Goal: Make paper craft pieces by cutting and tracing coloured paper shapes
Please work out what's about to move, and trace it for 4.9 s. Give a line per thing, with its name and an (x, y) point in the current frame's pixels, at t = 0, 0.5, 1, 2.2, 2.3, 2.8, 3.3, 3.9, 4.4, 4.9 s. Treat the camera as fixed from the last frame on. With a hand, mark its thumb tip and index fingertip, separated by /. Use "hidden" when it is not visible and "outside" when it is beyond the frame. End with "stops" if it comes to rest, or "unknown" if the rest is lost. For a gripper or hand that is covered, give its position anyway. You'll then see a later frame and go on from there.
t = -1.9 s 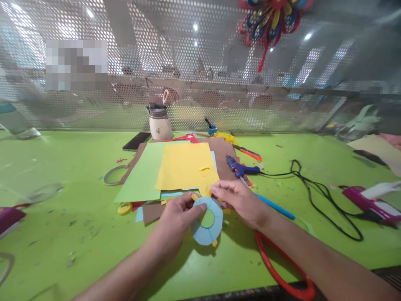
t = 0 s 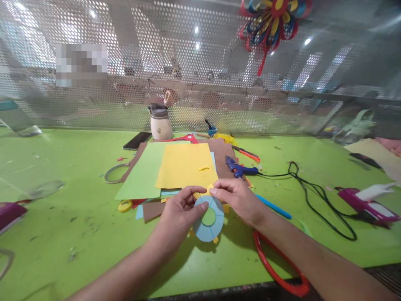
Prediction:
blue paper turtle with yellow legs: (209, 218) (207, 218) (207, 216) (205, 211) (204, 210) (203, 212) (203, 215) (203, 218) stops
left hand: (213, 202)/(207, 194) (212, 203)/(206, 195) (210, 201)/(203, 191) (207, 197)/(199, 188) (206, 196)/(198, 187) (205, 194)/(199, 191) (205, 195)/(199, 201) (203, 197)/(200, 204) stops
right hand: (208, 190)/(214, 201) (207, 191)/(213, 202) (207, 195)/(214, 203) (210, 195)/(209, 194) (210, 198)/(210, 189) (207, 199)/(207, 186) (206, 202)/(206, 188) (206, 204)/(205, 189) stops

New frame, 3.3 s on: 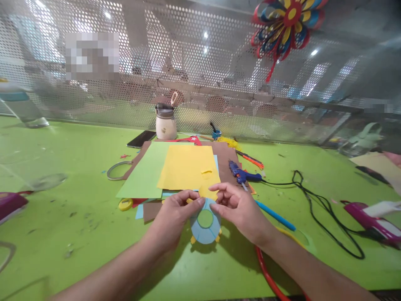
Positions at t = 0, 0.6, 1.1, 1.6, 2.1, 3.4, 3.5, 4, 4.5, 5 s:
blue paper turtle with yellow legs: (206, 220) (206, 222) (207, 224) (205, 223) (205, 219) (207, 216) (208, 219) (211, 225) (211, 227) (208, 215)
left hand: (208, 199)/(202, 204) (207, 201)/(203, 208) (205, 203)/(202, 209) (208, 203)/(200, 209) (201, 209)/(201, 201) (205, 208)/(202, 183) (207, 211)/(205, 185) (211, 216)/(211, 190) (209, 216)/(212, 191) (208, 207)/(204, 187)
right hand: (210, 206)/(209, 191) (209, 209)/(209, 193) (209, 210)/(208, 194) (210, 210)/(208, 196) (210, 202)/(210, 191) (216, 192)/(213, 195) (214, 197)/(212, 201) (211, 204)/(219, 212) (211, 206)/(217, 216) (220, 191)/(219, 202)

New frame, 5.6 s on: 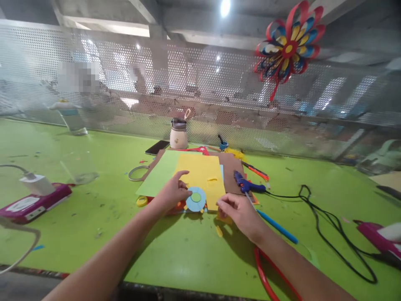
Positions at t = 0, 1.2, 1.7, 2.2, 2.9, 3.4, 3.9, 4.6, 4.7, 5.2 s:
blue paper turtle with yellow legs: (195, 199) (200, 250) stops
left hand: (194, 193)/(189, 174) (185, 224)/(185, 219) unknown
right hand: (218, 201)/(218, 209) (221, 203)/(223, 211) (223, 196)/(225, 208) (224, 195)/(226, 204) (227, 240)/(224, 247) (221, 233)/(220, 240) (224, 231)/(224, 239) (222, 236)/(221, 241) (221, 240)/(219, 243) (223, 235)/(222, 244)

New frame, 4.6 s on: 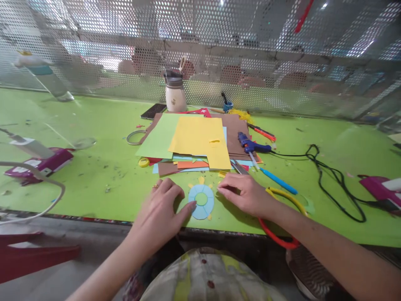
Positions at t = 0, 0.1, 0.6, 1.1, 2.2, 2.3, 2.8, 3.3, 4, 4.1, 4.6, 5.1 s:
blue paper turtle with yellow legs: (201, 201) (201, 201) (201, 201) (201, 201) (201, 201) (201, 201) (201, 201) (201, 201) (201, 201) (201, 201) (200, 202) (196, 184)
left hand: (194, 200)/(183, 202) (197, 204)/(184, 203) (182, 181)/(177, 189) (180, 181)/(176, 191) (190, 164)/(187, 171) (191, 159)/(187, 167) (187, 148)/(186, 153) (193, 188)/(193, 179) (191, 193)/(188, 184) (190, 193)/(184, 185) (192, 185)/(185, 183) (202, 173)/(197, 179)
right hand: (221, 189)/(219, 193) (219, 192)/(217, 194) (221, 188)/(220, 195) (222, 185)/(221, 192) (220, 175)/(219, 175) (218, 171)/(216, 172) (235, 151)/(234, 157) (214, 183)/(213, 181) (209, 182)/(207, 179) (207, 184)/(204, 180) (208, 186)/(205, 183) (205, 170)/(206, 164)

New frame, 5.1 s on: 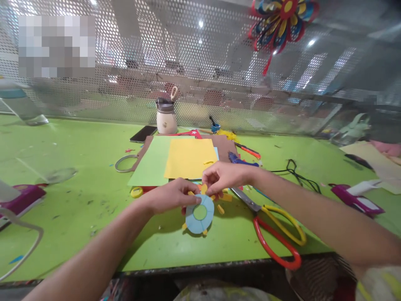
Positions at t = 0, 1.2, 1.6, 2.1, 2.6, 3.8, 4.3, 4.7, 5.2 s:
blue paper turtle with yellow legs: (200, 213) (205, 211) (206, 211) (207, 212) (205, 208) (188, 192) (188, 189) (192, 192) (187, 186)
left hand: (206, 201)/(200, 207) (210, 198)/(207, 201) (212, 200)/(207, 200) (212, 199)/(207, 198) (211, 193)/(205, 195) (192, 180)/(188, 176) (190, 177)/(186, 173) (195, 177)/(190, 175) (190, 177)/(186, 170)
right hand: (208, 197)/(208, 190) (207, 186)/(209, 190) (208, 187)/(211, 192) (208, 186)/(211, 191) (211, 181)/(212, 187) (218, 178)/(221, 182) (217, 181)/(220, 185) (216, 182)/(219, 187) (221, 175)/(223, 179)

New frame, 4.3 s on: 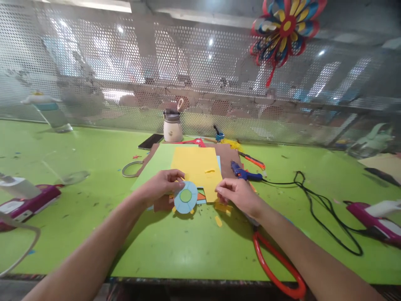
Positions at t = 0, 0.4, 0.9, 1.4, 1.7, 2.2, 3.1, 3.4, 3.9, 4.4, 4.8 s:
small folded yellow paper piece: (223, 208) (223, 208) (223, 208) (223, 208) (223, 208) (223, 208) (223, 208) (223, 208) (219, 205) (221, 199) (217, 196)
left hand: (189, 184)/(186, 181) (193, 186)/(189, 183) (189, 185)/(186, 177) (186, 180)/(183, 169) (183, 181)/(182, 170) (171, 170)/(170, 165) (168, 166)/(169, 169) (164, 164)/(165, 159) (162, 162)/(162, 157) (177, 168)/(177, 168) (205, 189)/(204, 194)
right hand: (216, 190)/(218, 195) (215, 191)/(217, 196) (219, 184)/(221, 189) (252, 174)/(252, 178) (246, 197)/(245, 200) (245, 209)/(247, 215) (229, 202)/(231, 204) (228, 204)/(229, 204) (229, 201)/(229, 208) (228, 202)/(225, 205) (223, 200)/(222, 203)

